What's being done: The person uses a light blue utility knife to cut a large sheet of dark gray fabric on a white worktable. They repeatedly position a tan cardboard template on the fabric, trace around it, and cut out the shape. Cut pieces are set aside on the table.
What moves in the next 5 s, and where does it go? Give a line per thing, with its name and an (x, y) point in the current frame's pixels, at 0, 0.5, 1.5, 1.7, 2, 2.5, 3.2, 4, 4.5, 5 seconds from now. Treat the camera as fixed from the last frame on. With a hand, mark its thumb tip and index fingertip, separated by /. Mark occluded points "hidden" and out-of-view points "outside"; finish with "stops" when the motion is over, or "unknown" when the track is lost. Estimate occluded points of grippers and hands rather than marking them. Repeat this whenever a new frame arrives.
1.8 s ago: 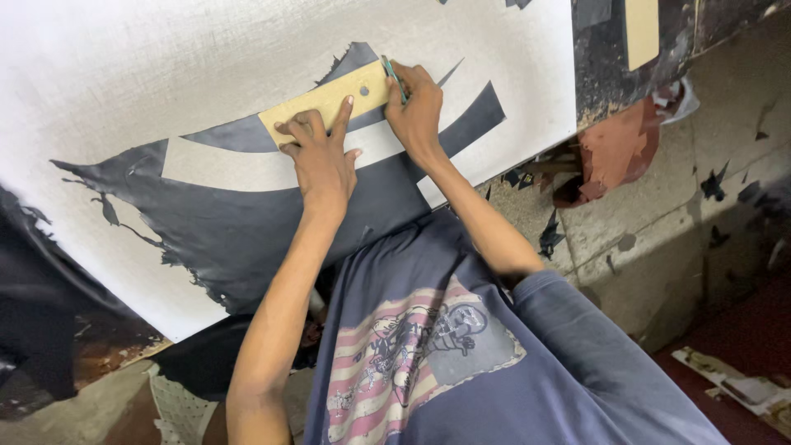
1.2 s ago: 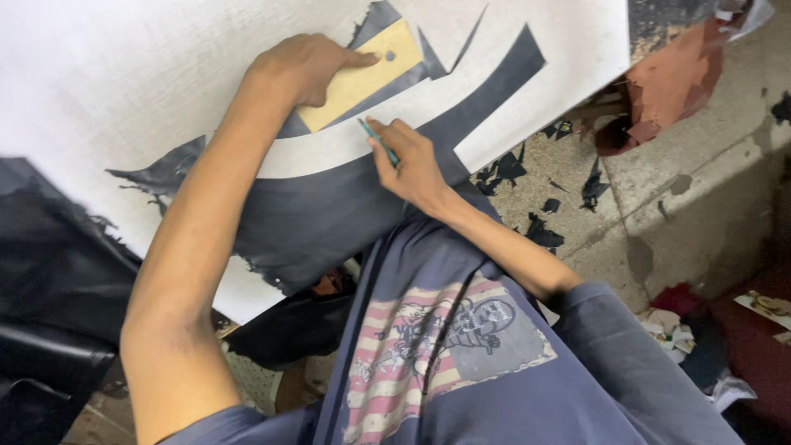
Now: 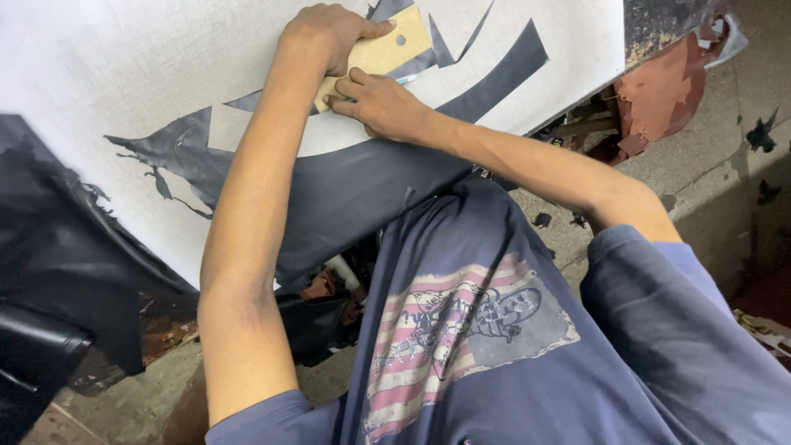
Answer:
light blue utility knife: (403, 80) (532, 10) (640, 37) (626, 34) (598, 45) (587, 41) (562, 85) (570, 37) (479, 55) (414, 43)
narrow tan cardboard template: (377, 52) (363, 44) (408, 50) (461, 22) outside (487, 9) (489, 117) (485, 63) (468, 71) (503, 43)
small pointed dark gray fabric scrap: (440, 43) (434, 38) (567, 41) (581, 46) (575, 53) (566, 46) hidden hidden hidden hidden
left hand: (338, 66)/(387, 23) (373, 72)/(383, 21) (411, 75)/(398, 49) (469, 30)/(459, 19) outside (485, 10)/(453, 1) (479, 134)/(468, 125) (459, 121)/(448, 107) (520, 112)/(482, 82) (525, 107)/(486, 70)
right hand: (366, 115)/(332, 103) (473, 36)/(454, 26) (640, 41)/(638, 31) (614, 41)/(625, 25) (591, 51)/(601, 46) (585, 54)/(594, 42) (537, 96)/(541, 90) (544, 47)/(548, 32) (499, 55)/(473, 37) (449, 82)/(436, 97)

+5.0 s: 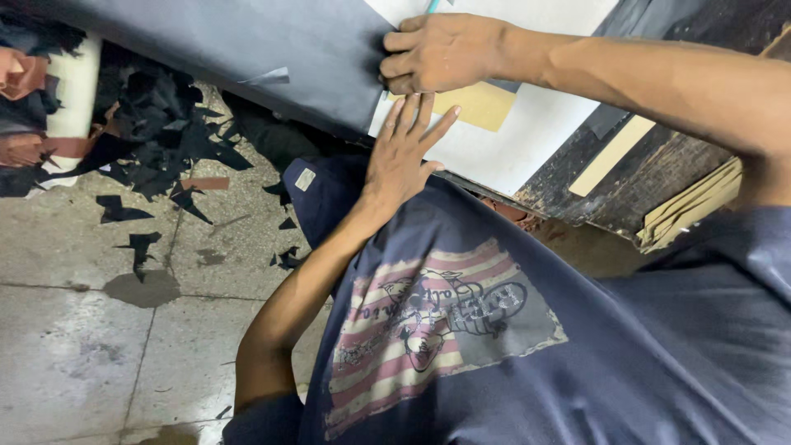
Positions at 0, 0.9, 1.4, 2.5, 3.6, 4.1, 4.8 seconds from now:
light blue utility knife: (434, 6) (501, 80) (542, 131) (565, 165) (460, 135) (406, 132) (394, 150)
narrow tan cardboard template: (463, 104) (471, 93) (471, 117) (519, 149) (592, 100) stops
large dark gray fabric sheet: (260, 43) (260, 43) (260, 43) (260, 43) (260, 43) (153, 9) (188, 35)
long tapered dark gray fabric scrap: (385, 20) (385, 20) (385, 20) (385, 20) (385, 20) (406, 98) hidden
left hand: (444, 168)/(455, 106) (451, 163)/(443, 121) (444, 157)/(461, 104) (479, 150)/(465, 148) outside outside outside
right hand: (424, 78)/(399, 78) (432, 82)/(422, 36) (544, 144)/(549, 134) (558, 145)/(568, 138) (455, 152)/(454, 145) (418, 155)/(415, 146) (355, 152)/(378, 156)

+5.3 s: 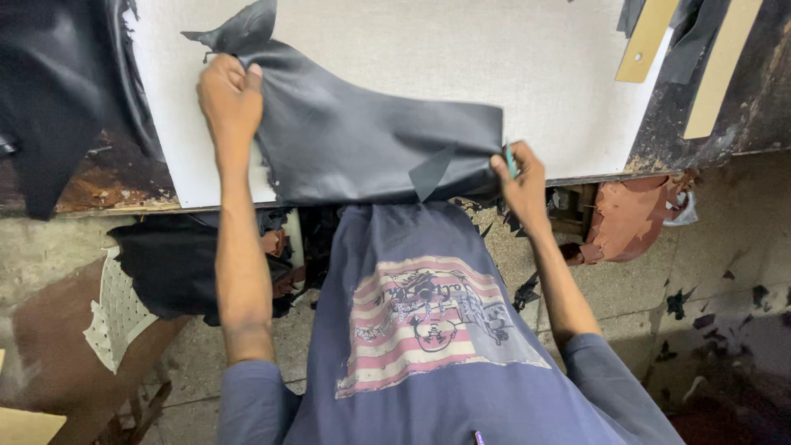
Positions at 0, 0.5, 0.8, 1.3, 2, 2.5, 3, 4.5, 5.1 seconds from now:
light blue utility knife: (509, 161) (551, 60) (522, 115) (522, 129) (552, 132) (545, 117) (500, 75) hidden (418, 68)
large dark gray fabric sheet: (352, 142) (342, 95) (344, 94) (345, 94) (342, 82) (348, 97) (334, 103) (318, 68) (315, 90)
triangular dark gray fabric scrap: (430, 173) (430, 173) (430, 173) (490, 137) (519, 119) (464, 97) (476, 93) hidden hidden
left hand: (252, 63)/(239, 77) (153, 47)/(131, 13) (261, 136)/(232, 131) (265, 136)/(252, 133) (483, 143)/(501, 104) (412, 141)/(404, 102) (462, 145)/(468, 104) (323, 171)/(278, 124) (318, 185)/(307, 188)
right hand: (490, 153)/(499, 163) (531, 55)/(531, 59) (499, 118)/(516, 122) (506, 133)/(513, 143) (533, 126)/(535, 125) (530, 114)/(532, 116) (488, 82)/(494, 80) unknown

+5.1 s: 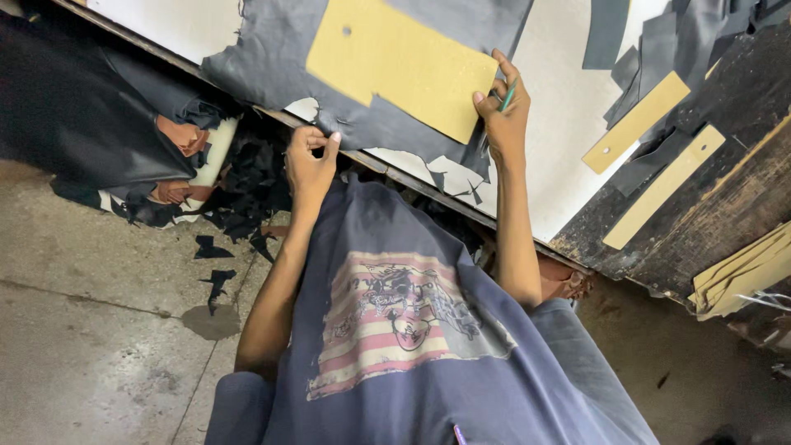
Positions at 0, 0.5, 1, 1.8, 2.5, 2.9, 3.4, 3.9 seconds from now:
light blue utility knife: (508, 96) (524, 132) (595, 180) (346, 56) (346, 56) (483, 128) (520, 177) (517, 171)
wide notched tan cardboard template: (402, 68) (422, 96) (444, 106) (420, 82) (424, 78) (446, 100) (455, 106) (452, 109)
large dark gray fabric sheet: (358, 87) (358, 87) (358, 87) (370, 20) (382, 2) (410, 37) stops
left hand: (338, 137)/(322, 132) (350, 130)/(347, 104) (366, 137)/(369, 113) (335, 121)/(334, 138) (333, 128)/(328, 138) (345, 131)/(347, 117) (378, 133)/(383, 121) (376, 133)/(384, 122)
right hand: (477, 96)/(499, 53) (506, 128)/(520, 116) (594, 171)/(606, 157) (353, 70)/(347, 27) (358, 68)/(350, 25) (469, 122)/(473, 113) (514, 170)/(519, 160) (509, 162)/(520, 154)

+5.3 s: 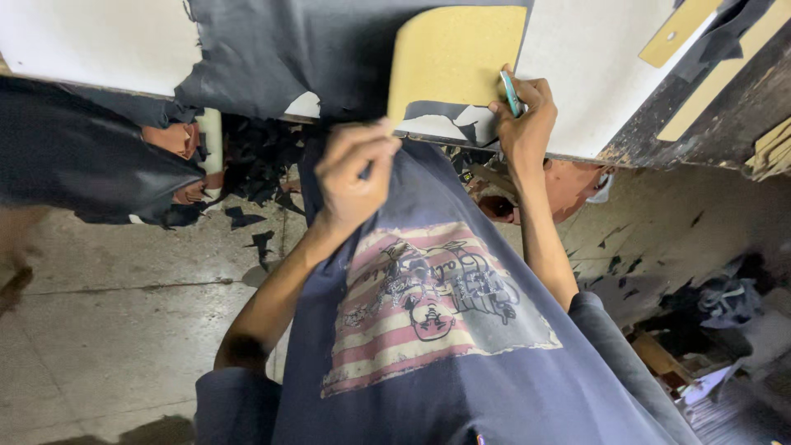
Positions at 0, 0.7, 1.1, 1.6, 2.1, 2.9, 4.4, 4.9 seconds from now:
light blue utility knife: (510, 94) (510, 98) (511, 96) (507, 95) (503, 89) (501, 185) (504, 38) (572, 60)
wide notched tan cardboard template: (454, 57) (422, 47) (423, 56) (418, 61) (428, 64) (419, 63) (426, 63) (447, 52)
left hand: (388, 141)/(389, 136) (326, 104)/(328, 91) (325, 110)/(328, 99) (334, 123)/(342, 111) (348, 127)/(360, 101) (346, 97)/(355, 42) (411, 119)/(415, 57) (485, 97)/(482, 42)
right hand: (493, 108)/(506, 69) (492, 104)/(508, 67) (494, 106)/(507, 70) (491, 106)/(501, 75) (489, 102)/(498, 68) (490, 156)/(495, 146) (431, 47)/(420, 7) (570, 55)/(578, 33)

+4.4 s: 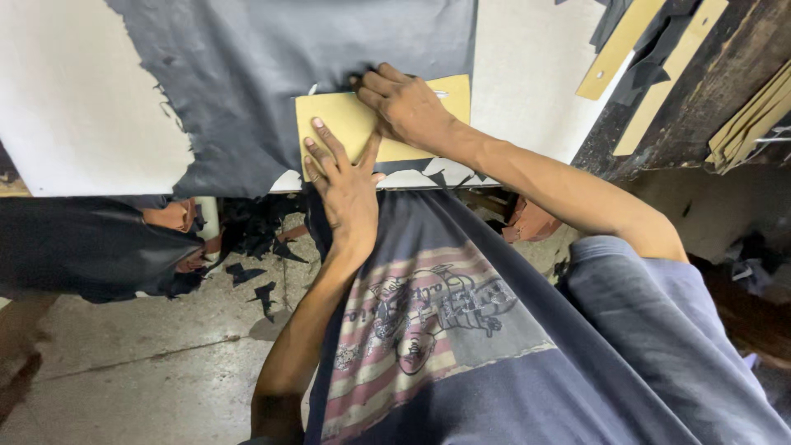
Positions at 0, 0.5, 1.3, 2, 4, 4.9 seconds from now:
light blue utility knife: (439, 94) (504, 96) (503, 185) (458, 201) hidden (403, 154)
wide notched tan cardboard template: (381, 126) (396, 113) (421, 125) (413, 120) hidden (385, 113)
left hand: (379, 173)/(370, 124) (439, 141)/(424, 98) (471, 151)/(479, 95) (380, 103)/(371, 90) unknown
right hand: (381, 113)/(364, 86) (501, 93)/(501, 75) (501, 184)/(500, 173) (463, 206)/(455, 192) (365, 169)/(350, 148) (401, 150)/(405, 134)

